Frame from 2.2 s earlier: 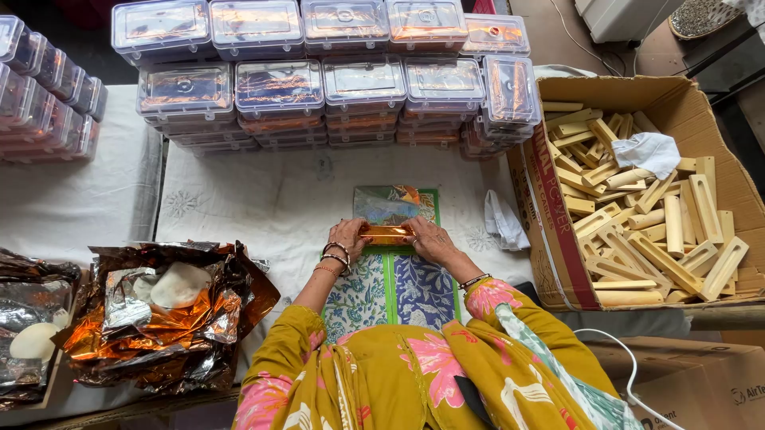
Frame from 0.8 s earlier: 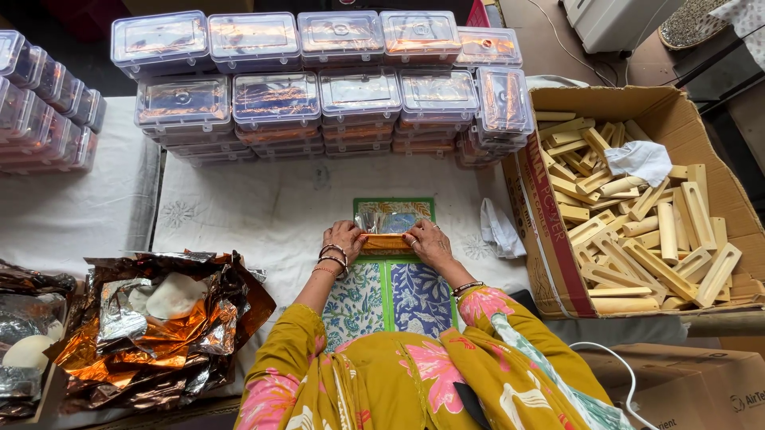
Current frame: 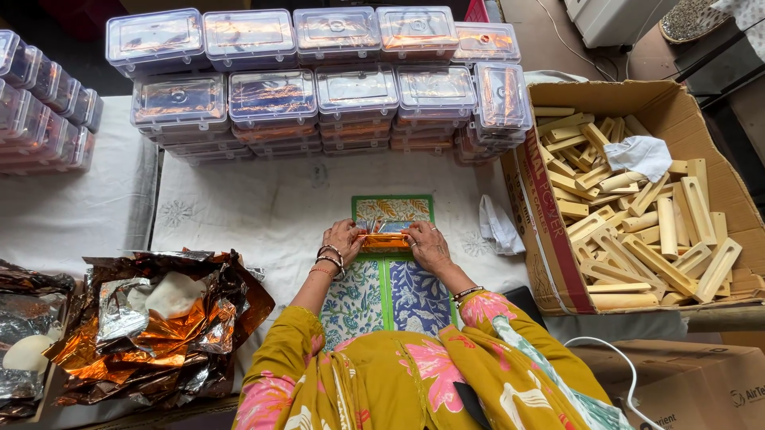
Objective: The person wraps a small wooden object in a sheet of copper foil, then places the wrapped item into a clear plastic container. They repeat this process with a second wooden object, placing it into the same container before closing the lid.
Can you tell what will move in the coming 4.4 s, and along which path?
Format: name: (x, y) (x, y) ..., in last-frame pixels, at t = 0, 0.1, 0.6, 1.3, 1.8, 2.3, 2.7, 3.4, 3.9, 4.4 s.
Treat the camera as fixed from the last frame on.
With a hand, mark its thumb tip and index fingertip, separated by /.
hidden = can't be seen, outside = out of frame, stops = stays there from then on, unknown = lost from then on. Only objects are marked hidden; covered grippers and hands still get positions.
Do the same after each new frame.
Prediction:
copper foil-wrapped wooden piece: (385, 240) (384, 238) (386, 235) (385, 234) (380, 231) (383, 226) (378, 226) (384, 241) (388, 246) (461, 205)
left hand: (362, 239)/(362, 231) (363, 235)/(363, 225) (360, 241)/(360, 230) (366, 246)/(362, 225) (359, 222)/(362, 214) (375, 231)/(375, 212) (375, 228)/(370, 220) (362, 232)/(360, 224) (355, 232)/(350, 220) (340, 265)/(337, 255)
right hand: (406, 237)/(403, 230) (406, 234)/(405, 230) (407, 241)/(407, 226) (405, 238)/(406, 217) (409, 228)/(405, 225) (413, 228)/(403, 233) (401, 245)/(394, 230) (414, 253)/(403, 238) (416, 259)/(412, 240) (476, 223)/(469, 223)

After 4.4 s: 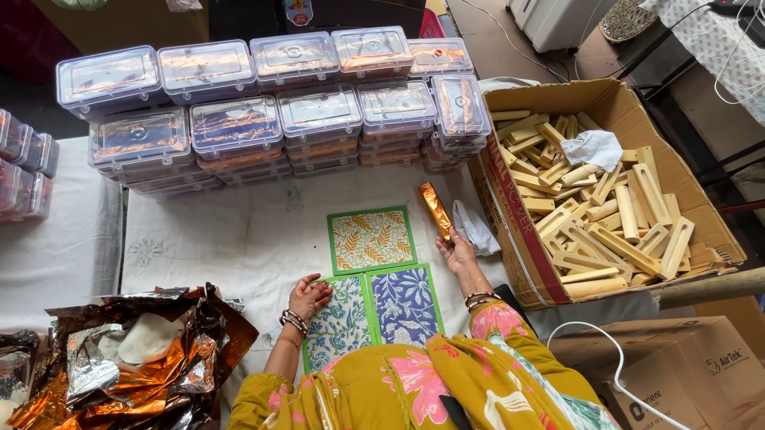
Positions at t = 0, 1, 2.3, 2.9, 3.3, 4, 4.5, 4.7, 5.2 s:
left hand: (323, 284)/(319, 274) (325, 286)/(324, 276) (321, 282)/(320, 276) (324, 283)/(322, 276) (323, 285)/(320, 279) (337, 286)/(333, 279) (344, 287)/(339, 281) stops
right hand: (452, 227)/(446, 228) (463, 230)/(461, 234) (427, 270)/(429, 258) (607, 219)/(619, 211) (577, 237)/(585, 220) (551, 189)/(553, 176) (536, 154)/(528, 140) (527, 138)/(519, 130) (525, 146)/(516, 138)

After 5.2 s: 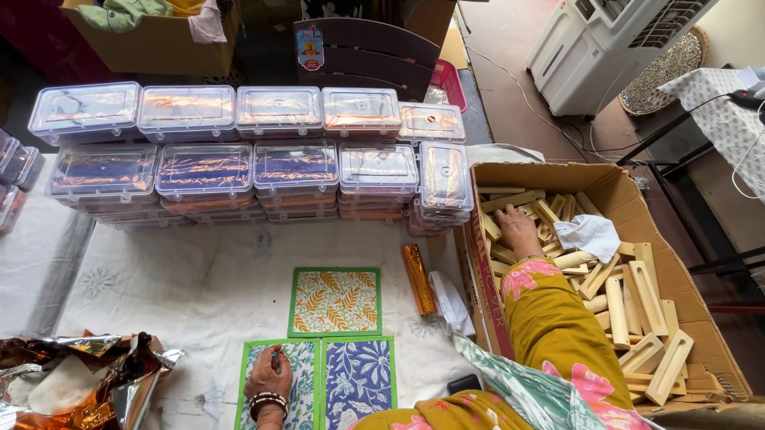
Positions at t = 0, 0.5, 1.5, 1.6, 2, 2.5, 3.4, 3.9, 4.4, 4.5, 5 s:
white wiping cloth: (452, 305) (452, 305) (452, 305) (452, 305) (452, 305) (438, 298) (315, 313) (369, 316) (312, 356) (316, 349) (304, 348)
slotted wooden piece: hidden hidden (335, 328) (318, 335) (319, 335) (322, 333) (357, 306) (333, 339) (312, 368) (309, 374) (312, 369)
slotted wooden piece: hidden hidden (346, 342) (330, 349) (327, 361) stops
left hand: (280, 355)/(278, 348) (279, 354)/(277, 348) (278, 352)/(277, 344) (278, 352)/(279, 345) (284, 347)/(282, 328) (297, 345)/(297, 328) (334, 333)/(344, 327) (312, 350)/(317, 353) (321, 328)/(328, 312) (317, 344)/(320, 311) (306, 324)/(326, 315)
right hand: (507, 223)/(499, 213) (516, 228)/(518, 205) (371, 308)/(373, 299) (356, 316)/(357, 305) (358, 336)/(364, 317) (423, 314)/(436, 293) (313, 361)/(310, 348) (393, 300)/(388, 304) (324, 336)/(319, 331) (325, 341)/(327, 319) (298, 371)/(303, 335)

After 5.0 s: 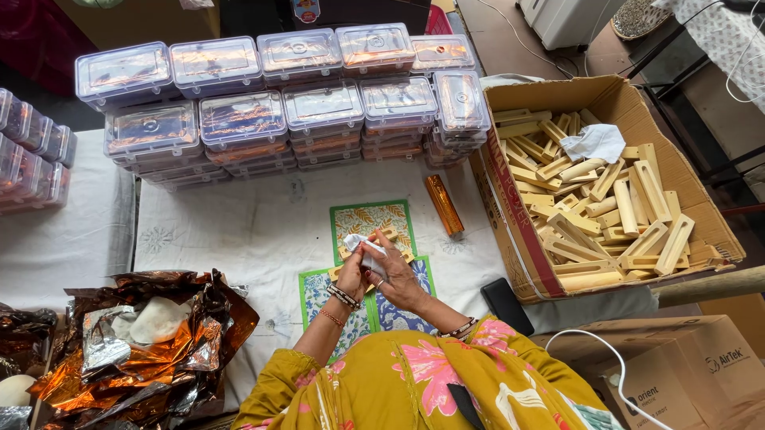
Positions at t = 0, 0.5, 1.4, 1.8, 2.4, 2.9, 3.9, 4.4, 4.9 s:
white wiping cloth: (368, 253) (422, 246) (373, 250) (421, 233) (422, 221) (424, 253) (409, 244) (423, 222) (400, 231)
slotted wooden piece: (385, 235) (385, 235) (385, 235) (385, 235) (385, 235) (385, 235) (374, 233) (388, 265) (397, 245)
slotted wooden piece: (369, 282) (366, 263) (401, 230) (402, 249) (404, 261) (347, 221) stops
left hand: (358, 245)/(373, 236) (349, 276)/(344, 258) (374, 256)/(379, 268) (388, 273)/(387, 284) (402, 283)/(388, 274) (343, 238)/(331, 236) (370, 249)/(365, 261) (390, 261)/(384, 273) (401, 267)/(386, 259)
right hand: (367, 272)/(368, 239) (427, 257)/(428, 243) (376, 266)/(374, 252) (437, 207)/(430, 215) (435, 204)/(423, 214) (427, 249)/(434, 238) (413, 245)/(414, 231) (439, 212)/(437, 216) (413, 224)/(403, 228)

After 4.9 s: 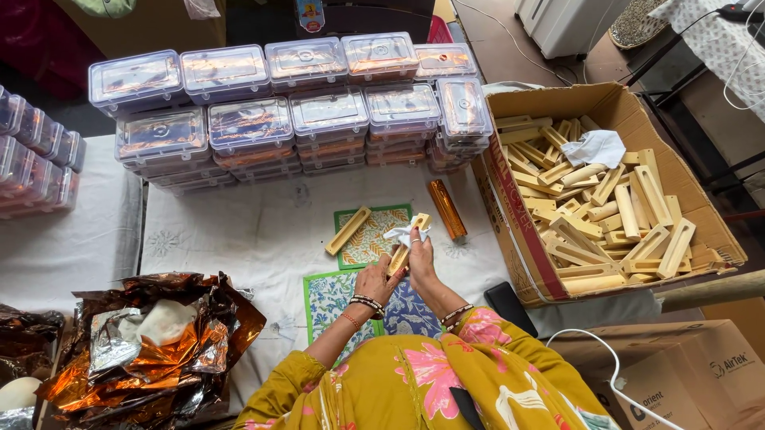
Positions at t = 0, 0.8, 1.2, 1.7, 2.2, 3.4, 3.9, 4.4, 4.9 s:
white wiping cloth: (403, 235) (433, 250) (429, 252) (412, 231) (383, 257) (434, 252) (434, 253) (442, 262) (442, 262)
slotted wooden piece: (409, 242) (363, 231) (371, 234) (371, 234) (371, 234) (371, 234) (371, 234) (371, 234) (400, 243)
slotted wooden piece: (348, 231) (348, 231) (348, 231) (348, 231) (348, 231) (348, 231) (351, 226) (396, 248) (475, 211)
slotted wooden piece: (393, 272) (393, 272) (386, 249) (400, 257) (409, 240) (371, 240) (384, 271) stops
left hand: (404, 270)/(389, 263) (382, 280)/(367, 262) (377, 265)/(371, 271) (400, 273)/(388, 268) (391, 267)/(390, 270) (359, 263)/(351, 247) (343, 249)/(333, 231) (374, 262)/(374, 247) (376, 276)/(373, 249)
right hand: (415, 228)/(406, 232) (438, 267)/(439, 241) (425, 256)/(427, 246) (416, 226)/(410, 229) (387, 270)/(386, 257) (429, 273)/(439, 249) (429, 272)/(439, 249) (425, 262)/(433, 232) (486, 221)/(493, 211)

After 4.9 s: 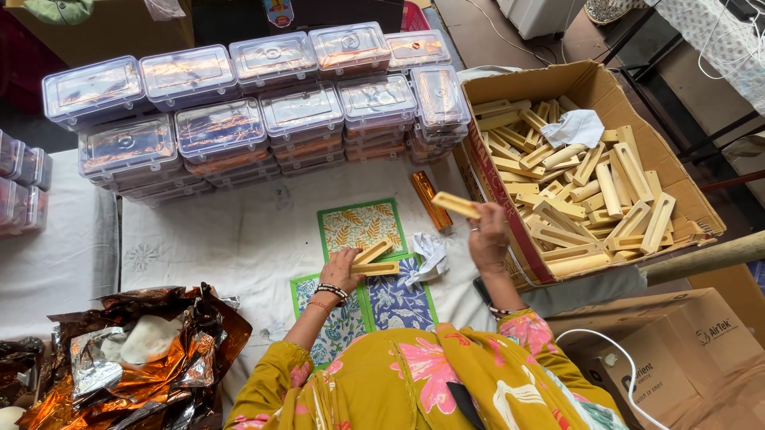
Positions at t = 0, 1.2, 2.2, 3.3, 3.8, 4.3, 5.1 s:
slotted wooden piece: (373, 252) (366, 247) (354, 267) (336, 278) (343, 264) (330, 276) (330, 276)
slotted wooden piece: (374, 269) (387, 245) (381, 249) (351, 267) (363, 250) stops
left hand: (364, 277)/(360, 250) (370, 259)/(371, 256) (373, 267)/(366, 244) (344, 276)/(327, 257) (234, 310)/(225, 302) (161, 397)/(144, 394) (166, 345)/(120, 343)
right hand: (471, 215)/(476, 204) (387, 247)/(383, 239) (375, 268)/(370, 248) (368, 276)/(366, 254) (384, 257)/(379, 237) stops

